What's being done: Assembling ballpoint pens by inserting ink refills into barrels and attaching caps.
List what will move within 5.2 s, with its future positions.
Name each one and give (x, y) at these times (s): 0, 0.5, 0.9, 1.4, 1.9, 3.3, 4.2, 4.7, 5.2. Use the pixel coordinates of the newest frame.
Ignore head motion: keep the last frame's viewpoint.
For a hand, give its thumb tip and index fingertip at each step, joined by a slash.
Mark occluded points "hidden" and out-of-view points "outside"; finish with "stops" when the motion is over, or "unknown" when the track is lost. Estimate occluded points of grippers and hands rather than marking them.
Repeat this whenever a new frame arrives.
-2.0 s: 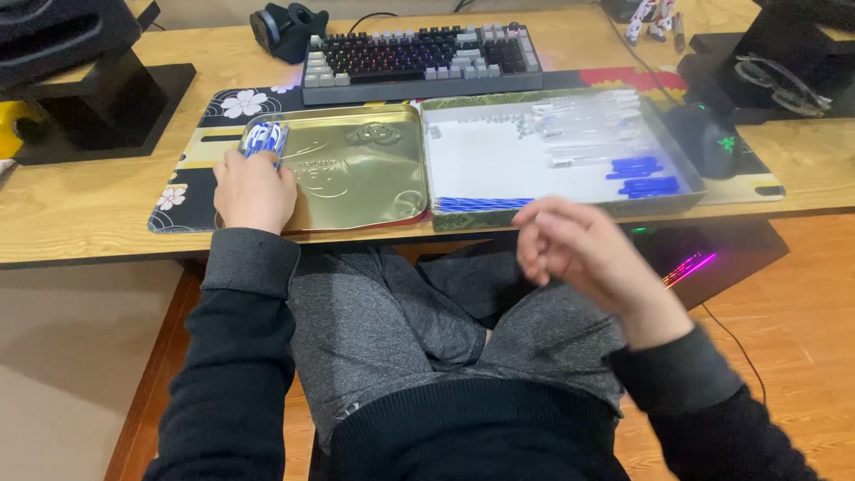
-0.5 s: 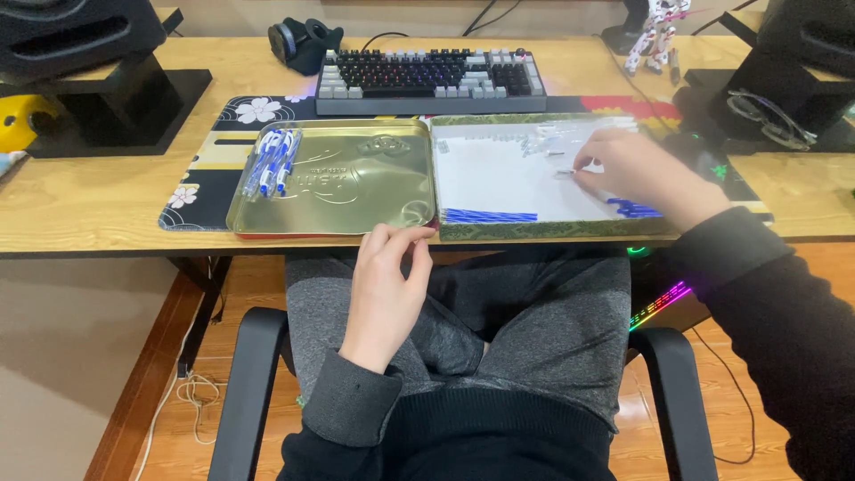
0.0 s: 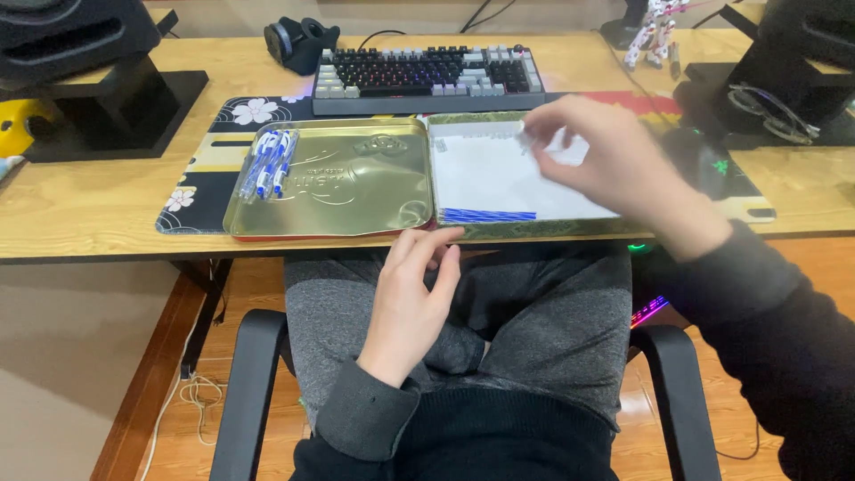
clear pen barrel with white and blue clip: (531, 193) (461, 227) (492, 249) (490, 250) (490, 250) (469, 255) (462, 252) (465, 253) (456, 256)
thin blue ink refill: hidden hidden hidden hidden hidden hidden hidden (478, 213) (503, 198)
left hand: (453, 254)/(462, 234) (460, 250)/(459, 226) (486, 274)/(485, 250) (482, 273)/(482, 251) (484, 275)/(484, 253) (467, 265)/(474, 239) (466, 266)/(469, 239) (467, 267)/(470, 245) (471, 259)/(466, 239)
right hand: (541, 159)/(525, 128) (486, 150)/(479, 151) (516, 169)/(505, 159) (505, 167)/(504, 170) (523, 173)/(518, 172) (492, 251)/(477, 235) (479, 219)/(482, 216) (476, 210)/(481, 215) (517, 201)/(503, 202)

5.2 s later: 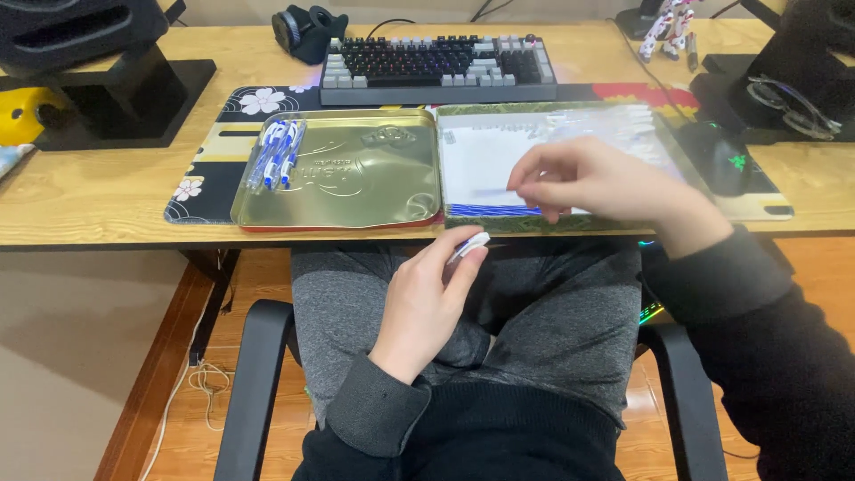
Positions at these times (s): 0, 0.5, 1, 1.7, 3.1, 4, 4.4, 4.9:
clear pen barrel with white and blue clip: (465, 249) (457, 244) (462, 254) (461, 253) (473, 261) (478, 273) stops
thin blue ink refill: (514, 190) (514, 226) (527, 223) hidden hidden hidden hidden hidden
left hand: (481, 252)/(475, 231) (469, 240)/(473, 216) (480, 257)/(481, 231) (478, 256)/(476, 238) (486, 264)/(489, 255) (509, 260)/(512, 244) (506, 261)/(507, 248) (504, 263)/(503, 252)
right hand: (529, 193)/(514, 193) (533, 201)/(526, 229) (542, 189)/(543, 229) (480, 132)/(479, 151) (620, 178)/(622, 184) (564, 228)/(569, 218) (551, 232)/(558, 225) (534, 247)/(535, 225)

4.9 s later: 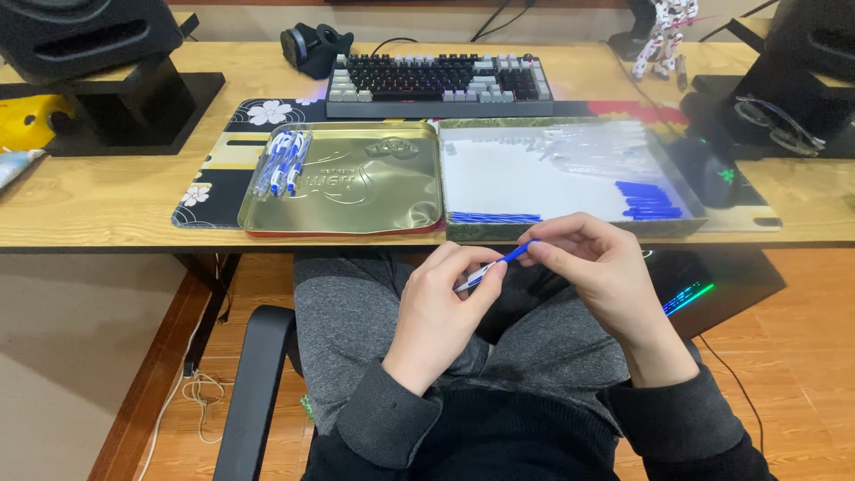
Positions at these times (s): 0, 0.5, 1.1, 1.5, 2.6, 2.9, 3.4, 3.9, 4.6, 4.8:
clear pen barrel with white and blue clip: (474, 278) (485, 272) (525, 279) (534, 295) (510, 266) (437, 213) (362, 160) (329, 142) (320, 132) (318, 134)
blue pen plunger cap: (517, 251) (504, 264) hidden hidden hidden hidden hidden hidden hidden hidden
left hand: (502, 265)/(501, 256) (505, 272)/(501, 261) (525, 287)/(523, 270) (519, 302)/(525, 301) (513, 286)/(517, 274) (434, 216)/(445, 216) (346, 170)/(352, 169) (333, 167)/(325, 168) (327, 155)/(317, 151) (326, 152)/(318, 144)
right hand: (531, 251)/(532, 230) (515, 269)/(505, 260) (555, 245)/(529, 246) (530, 274)/(517, 228) (540, 245)/(502, 219) (575, 239)/(536, 237) (572, 225)/(528, 245) (572, 228)/(539, 246) (568, 132)/(564, 135) (541, 157)/(530, 142)

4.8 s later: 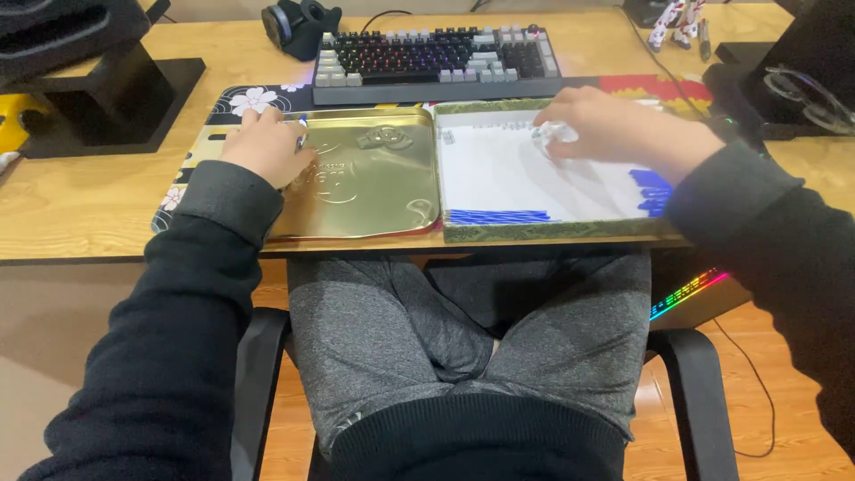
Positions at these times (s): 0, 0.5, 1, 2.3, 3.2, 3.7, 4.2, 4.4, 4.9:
clear pen barrel with white and blue clip: (302, 130) (294, 143) (285, 157) stops
clear pen barrel with white and blue clip: hidden hidden hidden (469, 209) (458, 224) (478, 249) (442, 213) (442, 206) (438, 213)
left hand: (313, 147)/(304, 137) (361, 162)/(359, 139) (425, 165)/(427, 138) (465, 243)/(482, 251) (453, 263)/(468, 262) (474, 270)/(490, 261) (438, 249)/(432, 209) (433, 253)/(430, 221) (430, 243)/(425, 222)
right hand: (549, 148)/(537, 130) (563, 143)/(561, 140) (581, 117)/(562, 112) unknown

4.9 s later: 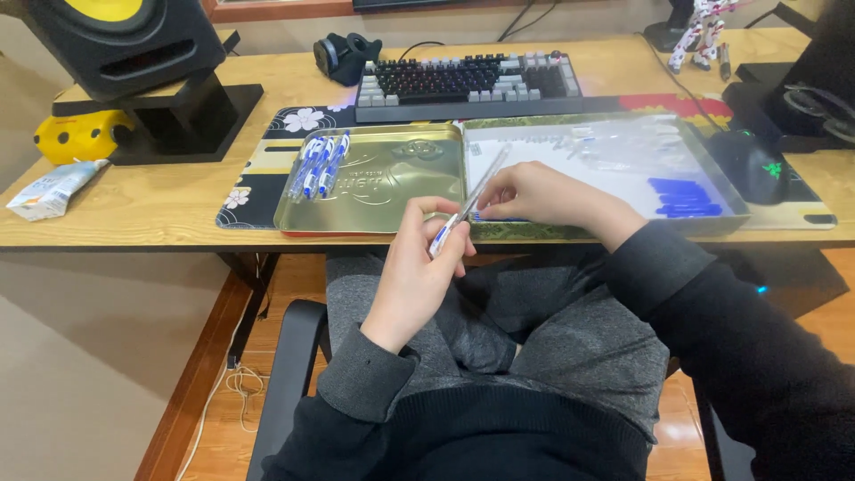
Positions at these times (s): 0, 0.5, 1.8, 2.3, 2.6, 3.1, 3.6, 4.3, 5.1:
clear pen barrel with white and blue clip: (468, 203) (473, 211) (513, 244) (510, 242) (497, 240) (497, 251) (493, 250) stops
left hand: (460, 228)/(456, 211) (464, 226)/(460, 209) (511, 261)/(514, 265) (510, 260)/(515, 251) (498, 258)/(502, 237) (506, 260)/(503, 239) (504, 258)/(502, 237) (502, 256)/(499, 237) (500, 256)/(502, 228)
right hand: (479, 215)/(480, 206) (497, 201)/(493, 196) (548, 153)/(563, 148) (553, 129)/(552, 131) (544, 193)/(532, 184) (531, 237)/(521, 230) (512, 242)/(502, 235) (489, 217)/(487, 212) (506, 205)/(506, 202)

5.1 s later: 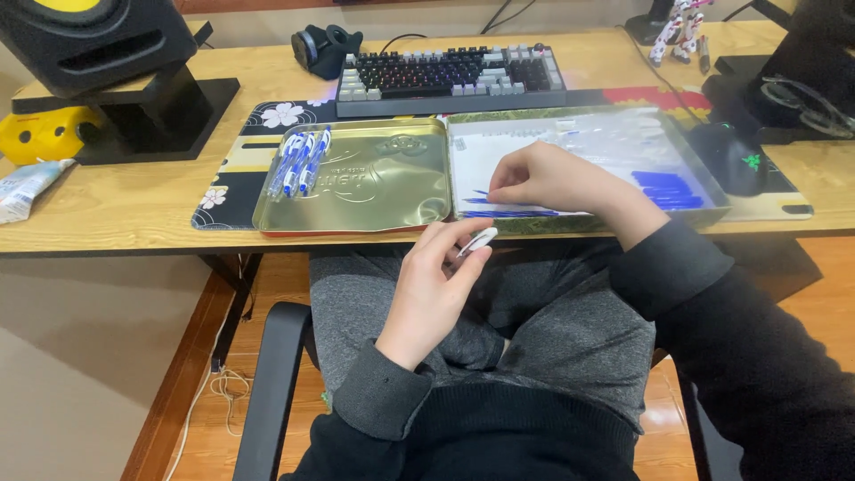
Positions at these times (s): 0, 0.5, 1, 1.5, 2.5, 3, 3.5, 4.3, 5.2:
clear pen barrel with white and blue clip: (474, 243) (456, 242) (460, 250) (468, 260) (471, 264) stops
thin blue ink refill: (489, 194) (490, 215) (494, 237) (502, 257) (497, 256) (515, 254) hidden hidden hidden
left hand: (485, 252)/(487, 223) (476, 241)/(471, 220) (484, 245)/(486, 226) (493, 262)/(494, 248) (496, 269)/(497, 253) (501, 268)/(501, 254) (502, 265)/(503, 248) (503, 264)/(505, 259) (505, 262)/(511, 254)
right hand: (490, 199)/(491, 197) (508, 216)/(488, 211) (514, 240)/(490, 246) (515, 258)/(508, 260) (506, 253)/(505, 257) (490, 214)/(485, 239) (504, 199)/(492, 207) (650, 187)/(658, 202) (589, 203)/(580, 205)

